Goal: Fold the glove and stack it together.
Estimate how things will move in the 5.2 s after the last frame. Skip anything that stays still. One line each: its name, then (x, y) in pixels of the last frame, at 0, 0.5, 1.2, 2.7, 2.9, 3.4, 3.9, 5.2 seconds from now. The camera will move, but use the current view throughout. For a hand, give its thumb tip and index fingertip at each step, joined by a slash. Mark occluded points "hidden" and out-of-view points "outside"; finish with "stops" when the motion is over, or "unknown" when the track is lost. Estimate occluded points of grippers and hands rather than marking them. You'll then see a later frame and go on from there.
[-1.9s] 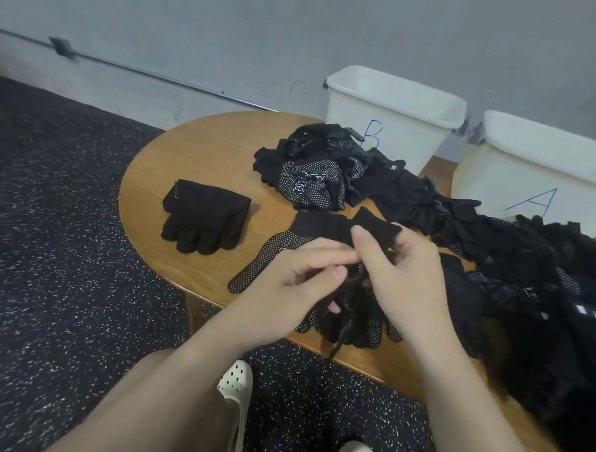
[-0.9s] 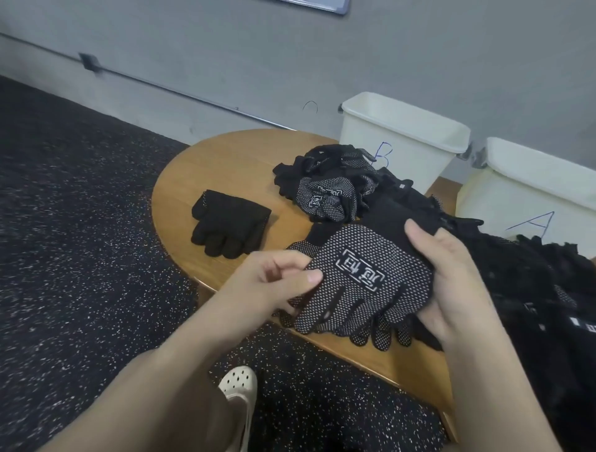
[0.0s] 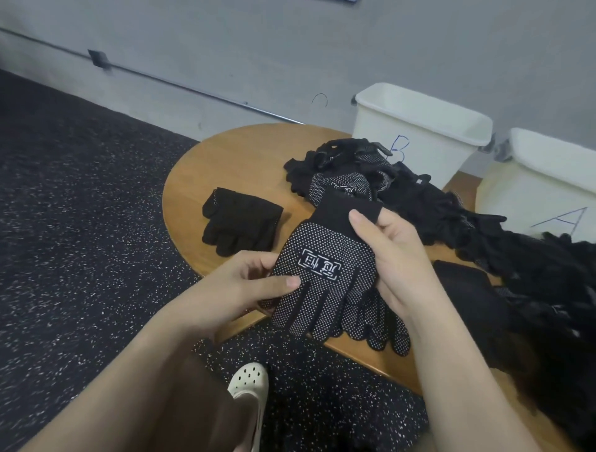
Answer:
black glove with white dots: (326, 263) (313, 261) (315, 265) (325, 280) stops
black glove with white dots: (343, 185) (343, 185) (343, 185) (343, 185) (343, 185) (343, 185) (343, 185) (325, 170)
left hand: (297, 280)/(306, 285) (278, 262)/(281, 269) (273, 266)/(273, 260) (345, 316)/(326, 243) (339, 329)/(321, 248) (345, 290)/(343, 244) (337, 237)/(336, 211) (312, 230)/(312, 210)
right hand: (351, 214)/(339, 207) (335, 213)/(342, 225) (341, 222)/(345, 220) (341, 257)/(335, 229) (339, 261)/(335, 230) (452, 224)/(420, 218) (404, 214)/(394, 204) (309, 167)/(311, 178)

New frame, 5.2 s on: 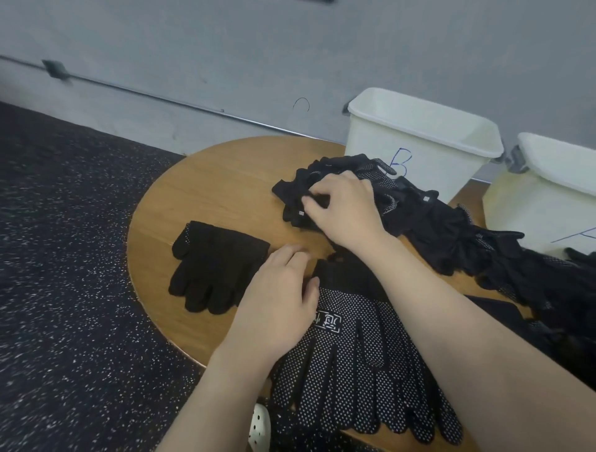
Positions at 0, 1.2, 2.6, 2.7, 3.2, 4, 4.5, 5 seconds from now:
black glove with white dots: (324, 199) (415, 258) (322, 365) (323, 369) (322, 341) (317, 342) (322, 351) (338, 344)
left hand: (315, 273)/(312, 246) (281, 287)/(301, 269) (301, 310)/(328, 319) (301, 319)/(319, 333) (286, 310)/(282, 307) (272, 324)/(262, 306) (322, 342)/(305, 282) (324, 344)/(323, 288)
right hand: (304, 194)/(307, 206) (463, 146)/(436, 184) (344, 310)/(333, 286) (340, 315)/(334, 288) (342, 279)/(380, 301) (337, 279)/(346, 274) (326, 303)/(314, 269) (328, 297)/(320, 272)

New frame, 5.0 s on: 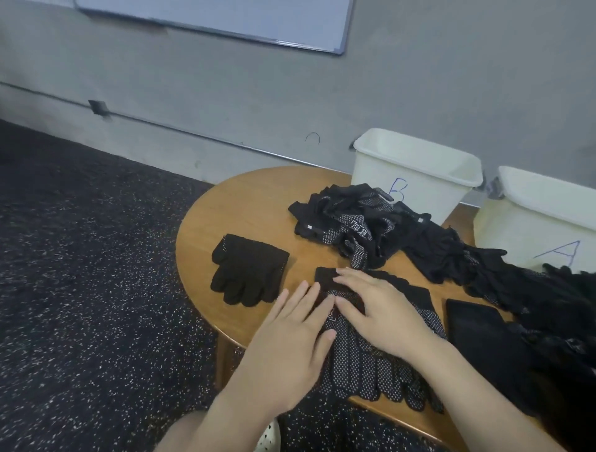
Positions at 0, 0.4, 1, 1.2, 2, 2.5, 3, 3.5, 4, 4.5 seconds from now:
black glove with white dots: (355, 226) (355, 224) (385, 168) (386, 235) (352, 338) (356, 350) (352, 341) (326, 341) (316, 318) (309, 311)
left hand: (334, 325)/(334, 285) (338, 322)/(336, 281) (331, 302)/(330, 274) (338, 304)/(328, 267) (353, 319)/(343, 321) (360, 322)/(353, 337) (347, 299)/(358, 302) (327, 309)/(333, 310) (301, 301)/(301, 308) (281, 297)/(276, 295)
right hand: (337, 294)/(331, 276) (351, 225)/(357, 209) (405, 138)/(407, 146) (414, 205)/(411, 213) (357, 338)/(356, 298) (365, 355)/(380, 333) (377, 314)/(379, 284) (358, 311)/(377, 326) (342, 278)/(345, 283) (331, 271)/(338, 277)

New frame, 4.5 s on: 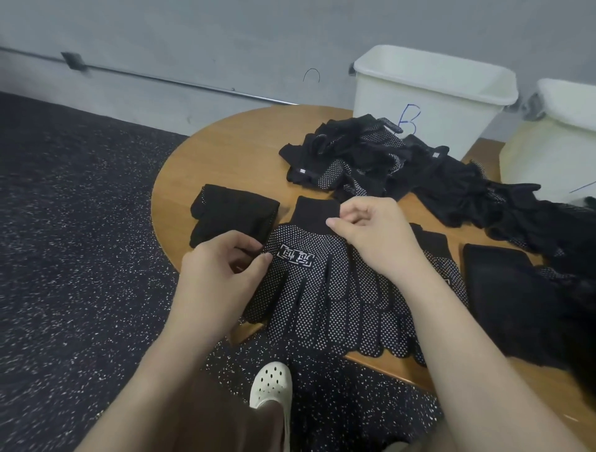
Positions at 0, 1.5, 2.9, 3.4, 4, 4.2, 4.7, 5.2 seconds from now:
black glove with white dots: (303, 266) (308, 273) (324, 278) hidden hidden hidden hidden hidden
plain black glove: hidden hidden (389, 179) (374, 259) (341, 270) (331, 275) (303, 290) (303, 292)
left hand: (267, 251)/(261, 250) (319, 295)/(301, 236) (354, 267)/(318, 194) (320, 248)/(336, 228) (301, 255)/(330, 236) (304, 249)/(315, 247) (282, 246)/(275, 238) (291, 256)/(287, 248)
right hand: (327, 220)/(335, 225) (311, 247)/(309, 214) (431, 125)/(416, 150) (410, 233)/(401, 246) (369, 226)/(356, 228) (347, 235)/(343, 223) (339, 265)/(343, 267) (319, 251)/(337, 266)

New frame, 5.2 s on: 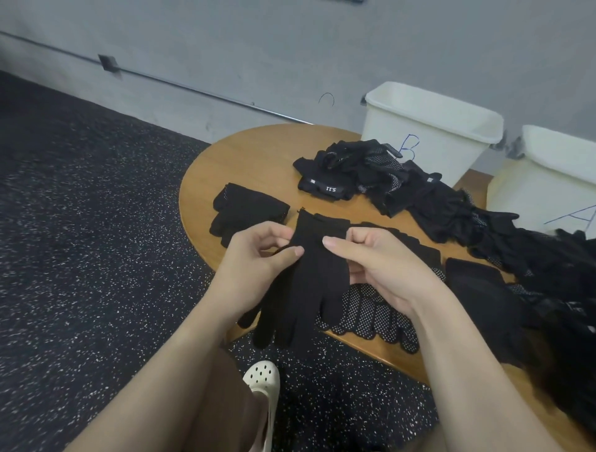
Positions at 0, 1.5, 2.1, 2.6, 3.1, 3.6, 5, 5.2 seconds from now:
plain black glove: (305, 278) (310, 254) (314, 255) (312, 258) (305, 258) (306, 257) (315, 257) (315, 257)
left hand: (298, 248)/(295, 241) (278, 242)/(280, 242) (276, 249)/(277, 246) (272, 246)/(274, 253) (268, 253)/(265, 258) (276, 255)/(263, 265) (293, 298)/(295, 290) (305, 300)/(294, 305)
right hand: (322, 244)/(336, 258) (337, 208)/(337, 214) (340, 215)/(344, 219) (340, 216)/(340, 220) (328, 239)/(327, 232) (318, 305)/(316, 294) (315, 308)/(317, 314) (313, 301)/(315, 309)

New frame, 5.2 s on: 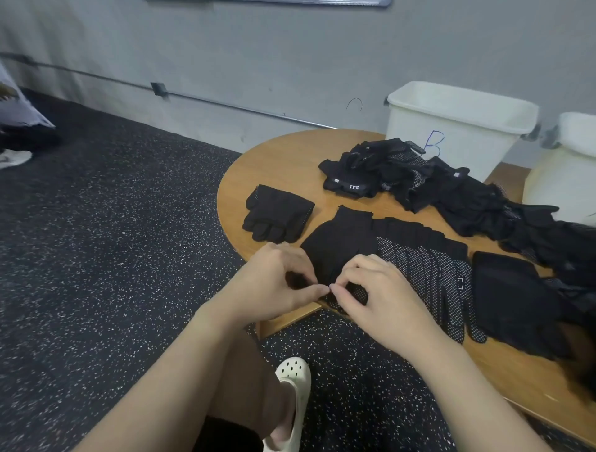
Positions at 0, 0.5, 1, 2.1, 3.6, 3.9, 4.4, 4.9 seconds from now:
plain black glove: (335, 246) (357, 251) (355, 250) (346, 243) (319, 261) (331, 266) (329, 263) (345, 266)
left hand: (326, 286)/(316, 291) (357, 235)/(364, 217) (364, 261)/(355, 220) (336, 261)/(329, 229) (300, 247)/(305, 240) (320, 258)/(331, 234) (317, 261)/(319, 229) (335, 246)/(340, 224)
right hand: (333, 286)/(336, 295) (386, 236)/(374, 226) (370, 233)/(357, 215) (365, 215)/(370, 198) (321, 283)/(319, 268) (344, 259)/(345, 239) (335, 271)/(346, 240) (362, 250)/(367, 241)

